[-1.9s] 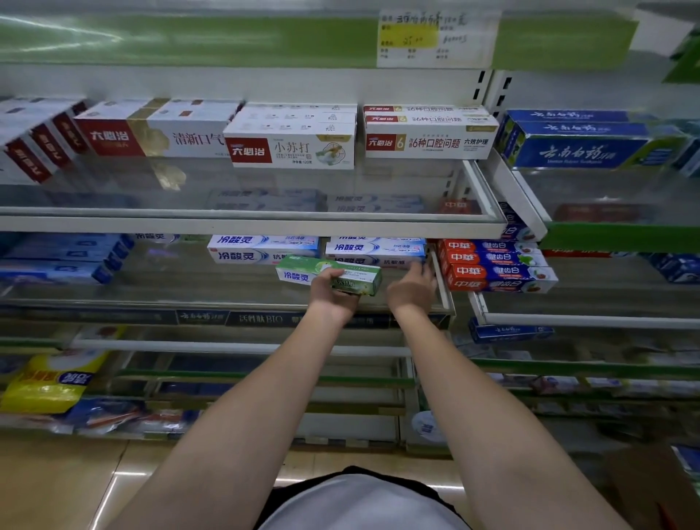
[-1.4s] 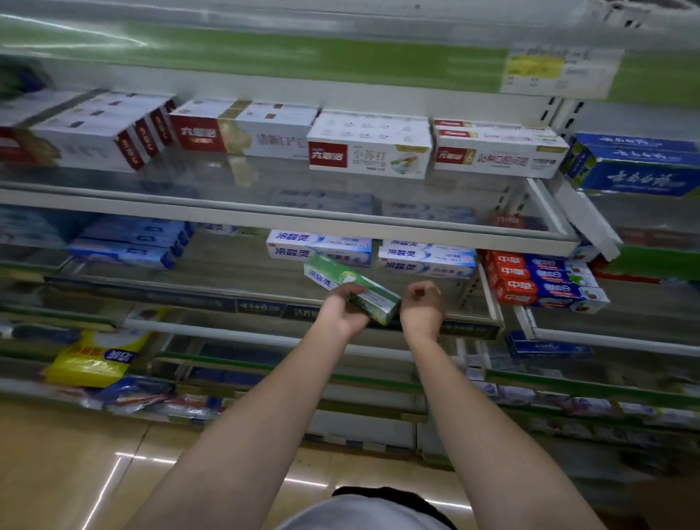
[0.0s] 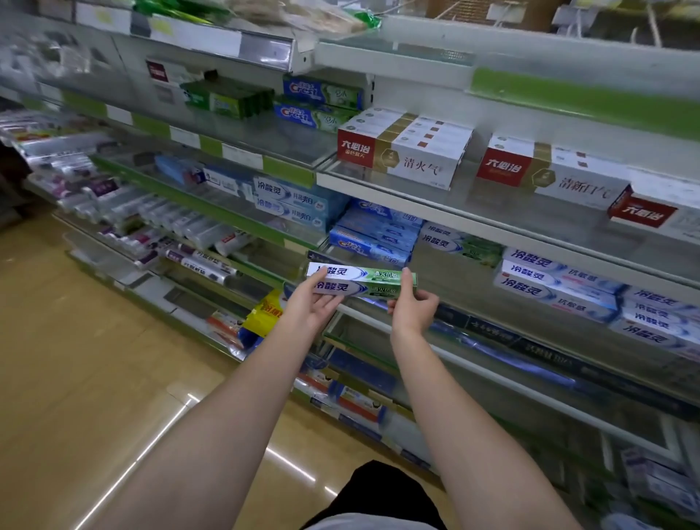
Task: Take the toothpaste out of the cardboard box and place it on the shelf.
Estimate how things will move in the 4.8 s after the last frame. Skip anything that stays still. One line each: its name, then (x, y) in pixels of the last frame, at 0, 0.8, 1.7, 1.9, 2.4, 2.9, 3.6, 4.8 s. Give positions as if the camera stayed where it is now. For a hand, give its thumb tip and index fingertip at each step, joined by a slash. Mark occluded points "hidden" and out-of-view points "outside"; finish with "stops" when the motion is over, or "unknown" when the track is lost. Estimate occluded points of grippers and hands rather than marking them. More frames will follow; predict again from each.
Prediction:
green and white toothpaste box: (361, 281) (456, 264) (455, 268) (454, 267) (453, 270) (452, 269) (451, 266) (454, 256)
left hand: (330, 272)/(330, 278) (419, 243)/(427, 256) (431, 269)/(430, 273) (429, 267)/(430, 272) (421, 258)/(423, 247) (418, 267)/(420, 245) (405, 259)/(422, 240) (445, 239)/(444, 246)
right hand: (407, 270)/(410, 291) (505, 268)/(495, 285) (470, 284)/(474, 286) (469, 283)/(472, 286) (458, 285)/(467, 261) (455, 277)/(472, 262) (434, 267)/(461, 257) (455, 273)/(456, 255)

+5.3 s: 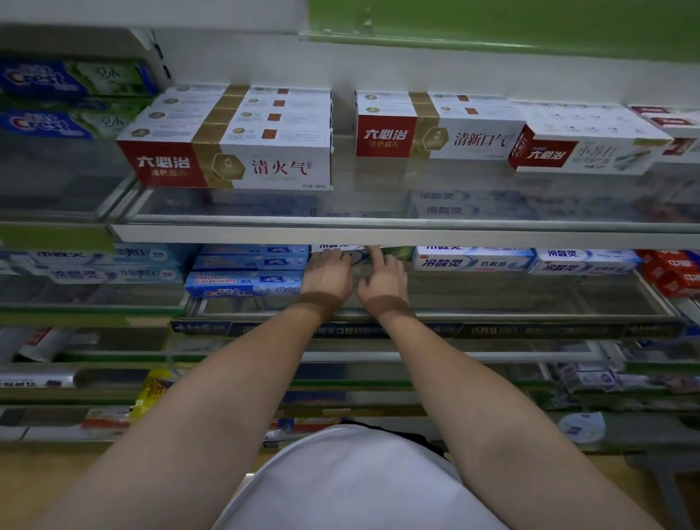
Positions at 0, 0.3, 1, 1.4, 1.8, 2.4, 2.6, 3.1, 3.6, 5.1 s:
left hand: (347, 268)/(343, 263) (344, 276)/(353, 255) (336, 276)/(340, 254) (341, 279)/(348, 252) (342, 282)/(355, 250) (331, 260)/(338, 257) (324, 255)/(331, 257) (323, 275)/(338, 250) (327, 280)/(350, 256) (334, 287)/(339, 248)
right hand: (364, 279)/(371, 246) (368, 278)/(371, 245) (367, 276)/(380, 248) (367, 278)/(379, 248) (369, 273)/(381, 262) (372, 272)/(389, 256) (377, 272)/(393, 257) (388, 272)/(408, 262) (381, 274)/(400, 252) (375, 277)/(388, 250)

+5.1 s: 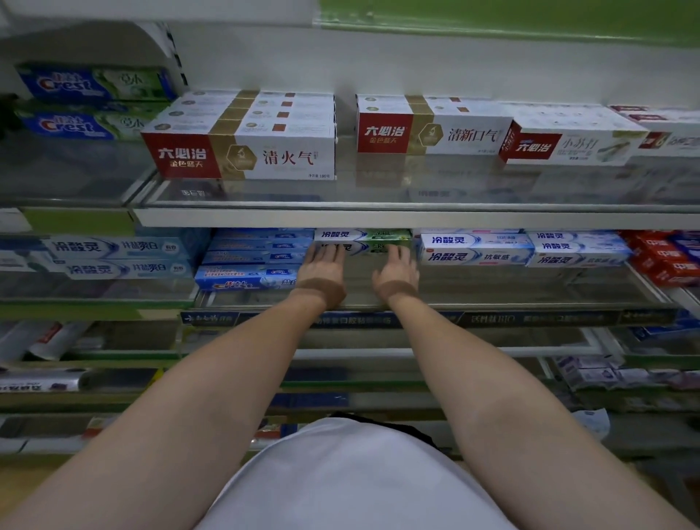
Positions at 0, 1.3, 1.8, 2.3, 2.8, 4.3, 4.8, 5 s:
left hand: (337, 281)/(342, 244) (449, 280)/(459, 239) (452, 290)/(446, 240) (463, 289)/(447, 241) (452, 290)/(456, 250) outside outside outside
right hand: (377, 270)/(388, 245) (483, 285)/(491, 249) (474, 289)/(477, 247) (478, 290)/(482, 248) (484, 286)/(495, 253) outside outside outside

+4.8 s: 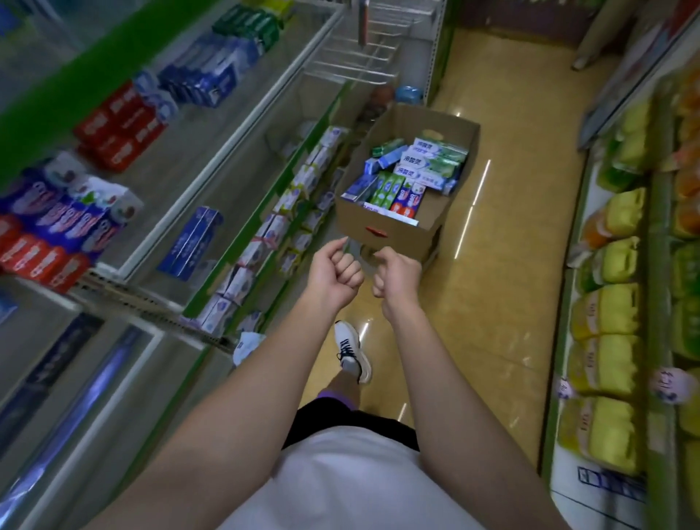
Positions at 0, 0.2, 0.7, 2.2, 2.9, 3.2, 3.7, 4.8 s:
green and white toothpaste box: (440, 151) (440, 151) (440, 151) (434, 142) (432, 154) (431, 151) (426, 154) (411, 170)
left hand: (351, 245)/(329, 267) (368, 211)/(347, 227) (405, 142)/(390, 146) (433, 159)/(429, 163) (431, 169)/(431, 169) (432, 166)/(433, 165) (422, 155)/(432, 161) (422, 172)/(416, 175)
right hand: (375, 261)/(391, 266) (392, 224)/(403, 225) (432, 151)/(440, 147) (444, 148)/(447, 144) (438, 156)/(443, 161) (435, 151)/(438, 157) (430, 147)/(437, 158) (424, 172)/(430, 172)

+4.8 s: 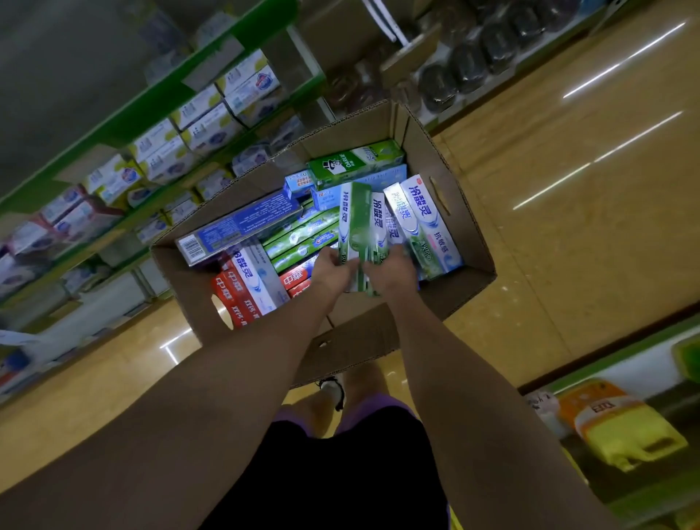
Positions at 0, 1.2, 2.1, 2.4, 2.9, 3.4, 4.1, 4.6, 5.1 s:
green and white toothpaste box: (354, 235) outside outside outside outside outside outside outside outside
green and white toothpaste box: (378, 240) (37, 428) outside outside outside outside outside outside outside
left hand: (358, 260)/(343, 260) outside outside outside outside outside outside outside outside
right hand: (360, 262)/(385, 256) outside/(55, 434) outside outside outside outside outside outside outside

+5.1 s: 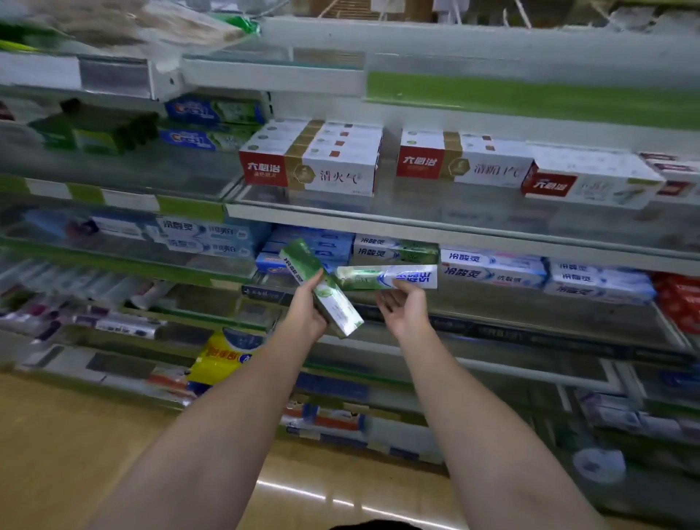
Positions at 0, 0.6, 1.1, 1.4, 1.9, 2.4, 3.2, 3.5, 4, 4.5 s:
green and white toothpaste box: (322, 288) (344, 276) (353, 276) (355, 274) (364, 274) (364, 275) (378, 274) (381, 275) (390, 261) (395, 266)
green and white toothpaste box: (386, 278) (399, 281) (401, 270) (403, 268) (402, 262) (400, 259) (406, 251) stops
left hand: (330, 273)/(334, 278) (355, 262)/(356, 271) (364, 264)/(364, 273) (364, 263)/(364, 271) (373, 263)/(372, 270) (375, 262)/(374, 269) (382, 251)/(382, 266) (379, 254)/(376, 263) (370, 269)/(368, 267) (378, 274)/(382, 281)
right hand: (390, 286)/(390, 284) (399, 257)/(405, 256) (397, 273)/(392, 253) (390, 278)/(389, 276) (415, 281)/(429, 270) (423, 272)/(435, 265) (387, 255)/(387, 267) (378, 269)/(385, 263) (401, 262)/(423, 265) (418, 279)/(442, 269)

